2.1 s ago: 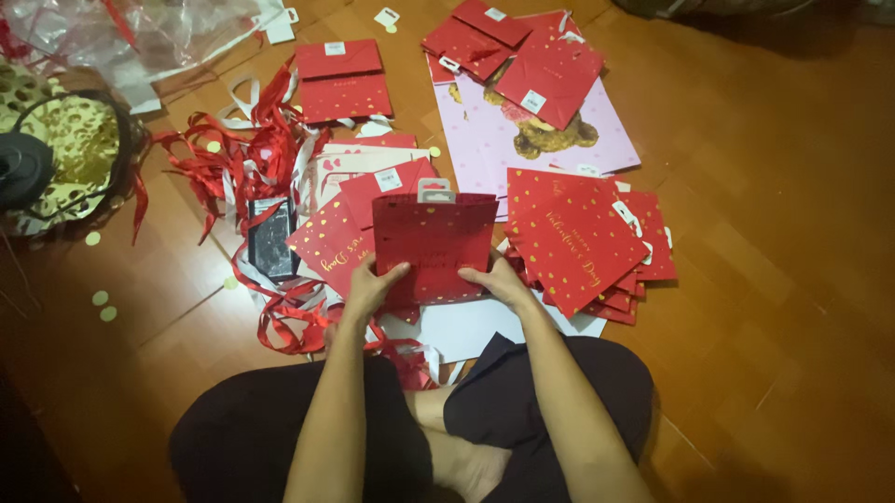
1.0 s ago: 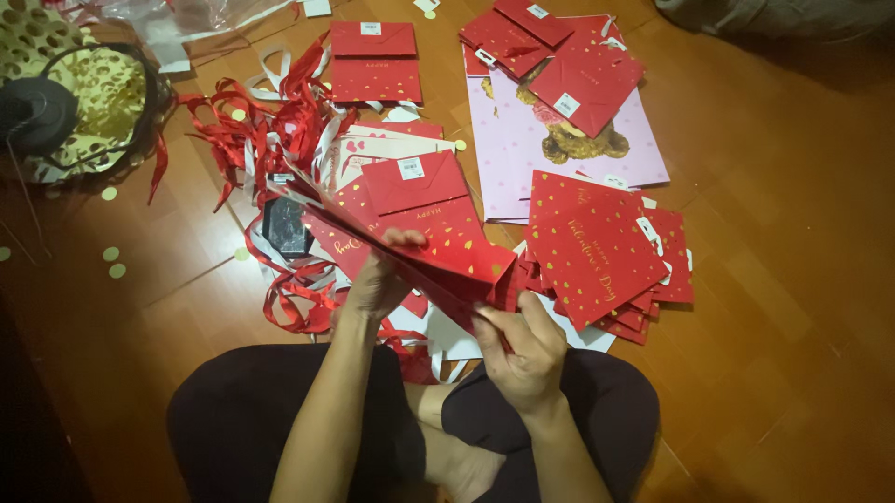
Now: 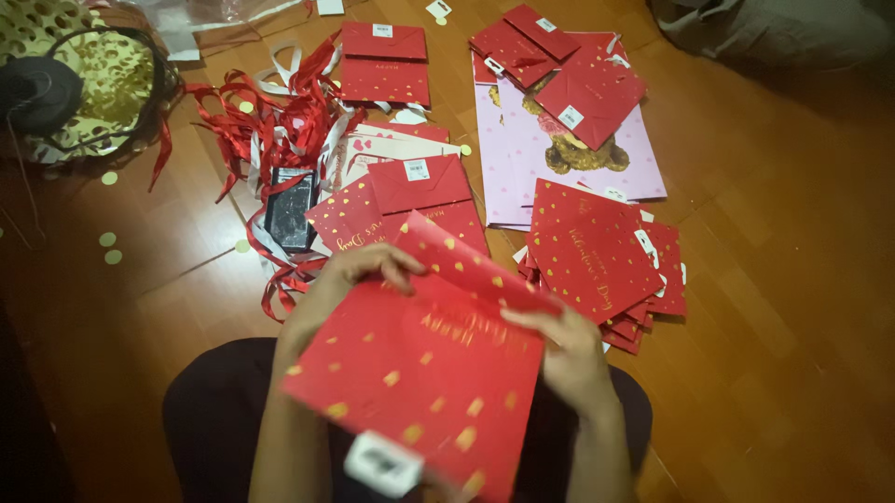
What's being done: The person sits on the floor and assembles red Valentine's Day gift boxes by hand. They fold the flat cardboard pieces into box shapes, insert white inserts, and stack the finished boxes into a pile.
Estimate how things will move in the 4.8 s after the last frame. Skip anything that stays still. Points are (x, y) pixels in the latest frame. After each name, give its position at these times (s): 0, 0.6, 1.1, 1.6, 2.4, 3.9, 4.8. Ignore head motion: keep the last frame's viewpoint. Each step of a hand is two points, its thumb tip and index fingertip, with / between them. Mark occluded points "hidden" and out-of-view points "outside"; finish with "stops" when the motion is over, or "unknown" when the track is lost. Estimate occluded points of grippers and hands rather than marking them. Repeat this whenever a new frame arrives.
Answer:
red Valentine's gift bag with gold hearts: (427, 361) (541, 232) (519, 255) (513, 244) (511, 241) (600, 267) (600, 267)
red Valentine's gift bag with gold hearts: (431, 204) (431, 204) (431, 204) (431, 204) (431, 204) (451, 264) (425, 285)
left hand: (401, 301)/(405, 293) (397, 246)/(436, 220) (455, 299)/(451, 277) (447, 278)/(455, 272) (448, 273)/(448, 275) (445, 298)/(444, 294) (444, 320)/(450, 301)
right hand: (517, 343)/(512, 312) (530, 285)/(517, 262) (527, 280)/(521, 256) (536, 277)/(537, 257) (550, 274)/(573, 255) (466, 294)/(463, 289) (454, 299)/(452, 285)

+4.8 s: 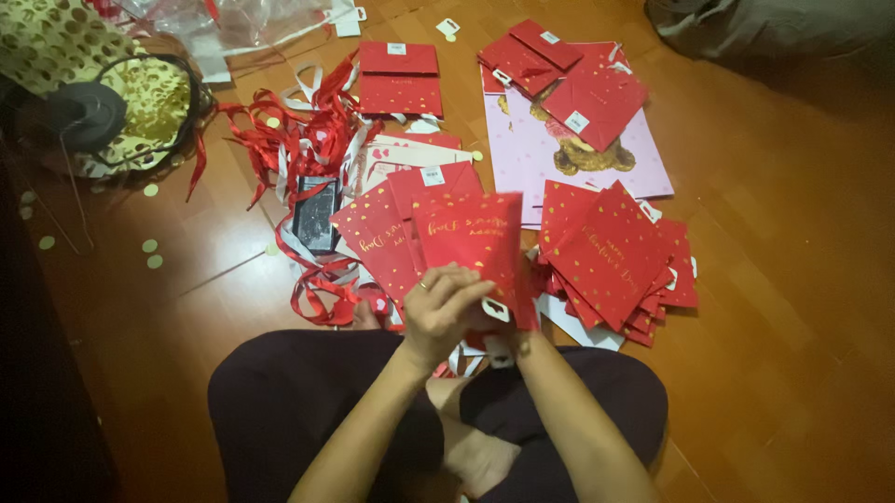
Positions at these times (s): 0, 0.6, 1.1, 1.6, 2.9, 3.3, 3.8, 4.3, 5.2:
red Valentine's gift bag with gold hearts: (471, 254) (463, 246) (464, 223) (474, 239) (475, 239) (472, 239) (463, 238) (477, 244) (480, 257)
white cardboard insert: (495, 329) (495, 329) (495, 329) (495, 329) (495, 329) (487, 325) (494, 320) (520, 260) hidden
left hand: (477, 305)/(483, 286) (419, 242)/(422, 231) (427, 248)/(417, 204) (435, 260)/(436, 212) (430, 254)/(430, 221) (432, 252)/(432, 217) (423, 254)/(417, 217) (436, 262)/(446, 217) (430, 280)/(441, 228)
right hand: (478, 300)/(476, 287) (550, 281)/(552, 266) (496, 355)/(502, 307) (496, 356)/(493, 300) (495, 347)/(498, 303) (497, 337)/(501, 320) (514, 334)/(503, 316) (520, 266)/(504, 254) (478, 240)/(475, 232)

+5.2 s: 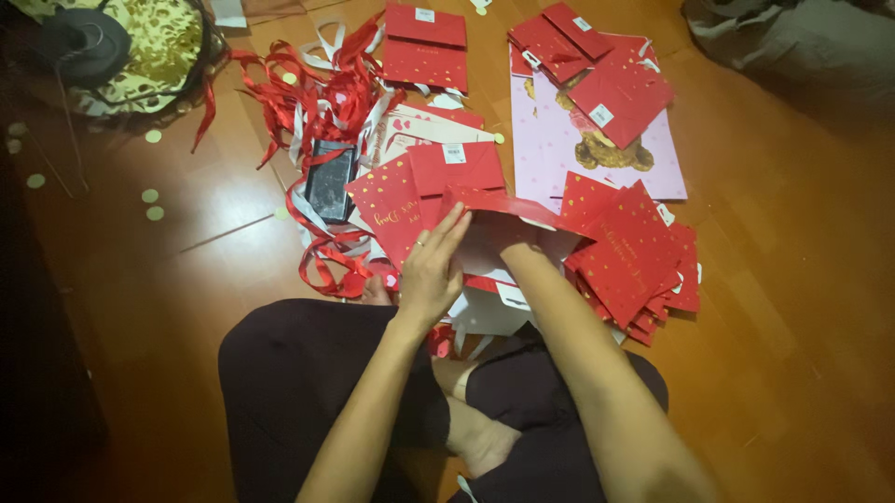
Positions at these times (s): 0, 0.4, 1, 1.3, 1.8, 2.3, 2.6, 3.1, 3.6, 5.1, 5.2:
red Valentine's gift bag with gold hearts: (510, 245) (505, 242) (501, 249) (516, 263) (518, 241) (513, 246) (505, 248) (521, 265) (496, 264) (479, 241) (475, 241)
left hand: (449, 264)/(467, 211) (451, 263)/(464, 208) (446, 257)/(449, 202) (460, 251)/(467, 203) (486, 247)/(455, 172) (472, 262)/(463, 209) (464, 267)/(456, 222) (470, 281)/(467, 227) (465, 272)/(460, 235) (440, 236)/(427, 239) (449, 253)/(429, 236)
right hand: (490, 225)/(486, 216) (498, 238)/(496, 226) (464, 241)/(461, 220) (555, 323)/(610, 251) (548, 273)/(609, 214) (537, 265)/(558, 228) (517, 261)/(525, 237) (547, 270)/(545, 248) (520, 275)/(522, 274) (510, 274)/(520, 256) (512, 269)/(518, 251)

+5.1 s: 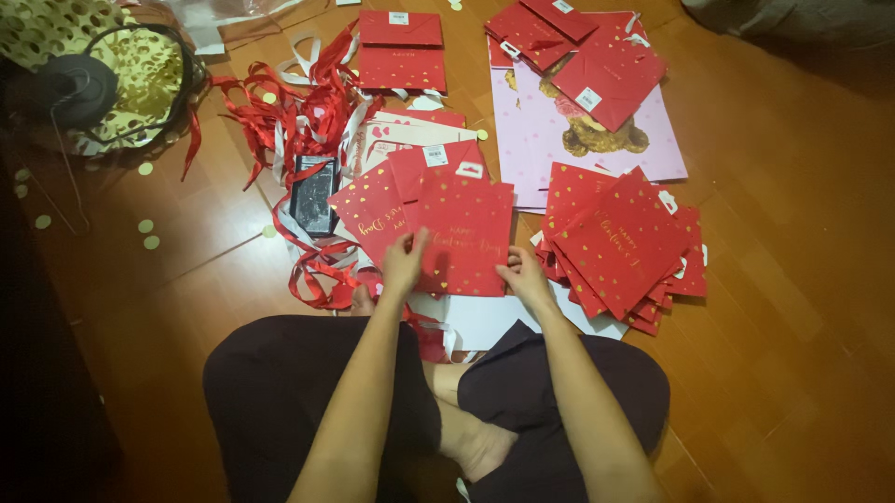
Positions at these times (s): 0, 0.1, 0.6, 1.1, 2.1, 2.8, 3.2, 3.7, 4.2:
red Valentine's gift bag with gold hearts: (463, 235) (459, 236) (555, 198) (609, 235) stops
red Valentine's gift bag with gold hearts: (431, 165) (431, 165) (431, 165) (457, 193) (484, 271) (475, 322) (456, 294) (425, 272) (424, 273)
white cardboard insert: (489, 320) (489, 320) (489, 320) (489, 320) (489, 320) (489, 320) (489, 320) (489, 320) (468, 326)
left hand: (422, 234)/(411, 237) (432, 250)/(411, 234) (426, 234)/(422, 226) (445, 258)/(443, 233) (473, 309)/(474, 295) (419, 258)/(421, 244) (430, 225)/(426, 212) (433, 222)/(432, 211) (450, 231)/(433, 212)
right hand: (496, 266)/(508, 246) (498, 261)/(504, 242) (574, 246)/(618, 221) (556, 264)/(566, 254) (476, 285)/(479, 284) (444, 273)/(439, 274) (490, 350)/(475, 348) (483, 339)/(473, 282) (486, 334)/(474, 296)

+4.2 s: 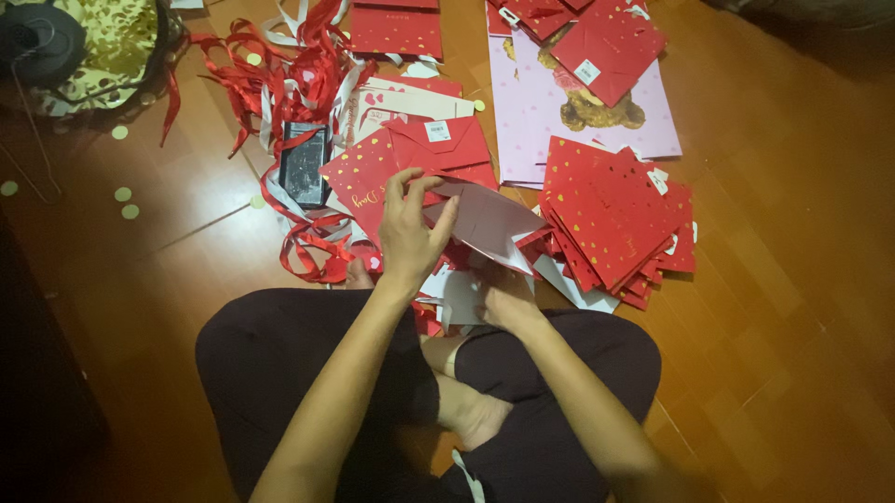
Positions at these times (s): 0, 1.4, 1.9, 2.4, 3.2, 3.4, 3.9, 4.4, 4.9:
red Valentine's gift bag with gold hearts: (482, 224) (485, 222) (485, 221) (467, 214) (481, 231) (473, 232) (481, 233) (481, 209) (480, 236)
white cardboard insert: (473, 298) (481, 311) (523, 327) (521, 224) hidden hidden hidden hidden hidden
left hand: (455, 202)/(437, 182) (456, 203)/(436, 182) (451, 209)/(443, 180) (409, 213)/(422, 165) (416, 234)/(447, 178) (416, 238)/(445, 177) (420, 225)/(441, 175) (456, 248)/(396, 167) (430, 251)/(425, 200)
right hand: (482, 308)/(470, 271) (485, 354)/(495, 278) (528, 351)/(526, 255) (514, 242)/(568, 191) (456, 223)/(463, 187) (452, 231)/(457, 204) (447, 231)/(443, 219) (519, 248)/(566, 193) (496, 252)/(499, 226)

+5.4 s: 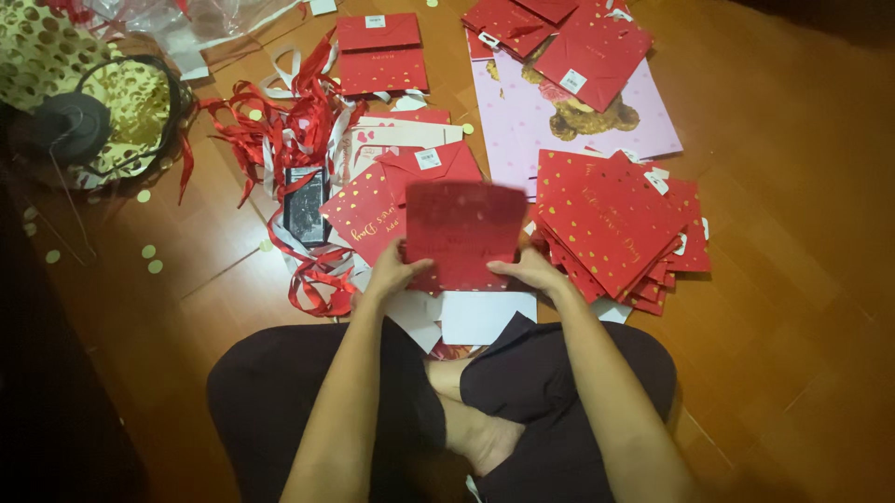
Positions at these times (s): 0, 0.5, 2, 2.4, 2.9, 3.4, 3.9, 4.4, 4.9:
red Valentine's gift bag with gold hearts: (464, 236) (468, 204) (620, 230) stops
red Valentine's gift bag with gold hearts: (431, 168) (431, 168) (446, 209) (461, 218) (465, 229) (473, 259) (440, 239) (424, 247) (398, 267)
white cardboard insert: (415, 317) (415, 317) (415, 317) (415, 317) (415, 317) (415, 317) (415, 317) (444, 323) (474, 328)
left hand: (429, 262)/(415, 243) (421, 235)/(414, 228) (433, 254)/(433, 253) (461, 278)/(464, 253) (452, 274)/(460, 259) (470, 310)/(480, 287) (400, 237)/(404, 212) (402, 236)/(405, 214) (399, 238)/(398, 222)
right hand: (494, 268)/(501, 249) (522, 236)/(526, 231) (463, 276)/(459, 254) (478, 287)/(476, 281) (475, 288)/(468, 278) (468, 292)/(465, 286) (411, 359)/(405, 342) (401, 320)/(403, 304) (517, 342)/(485, 318)

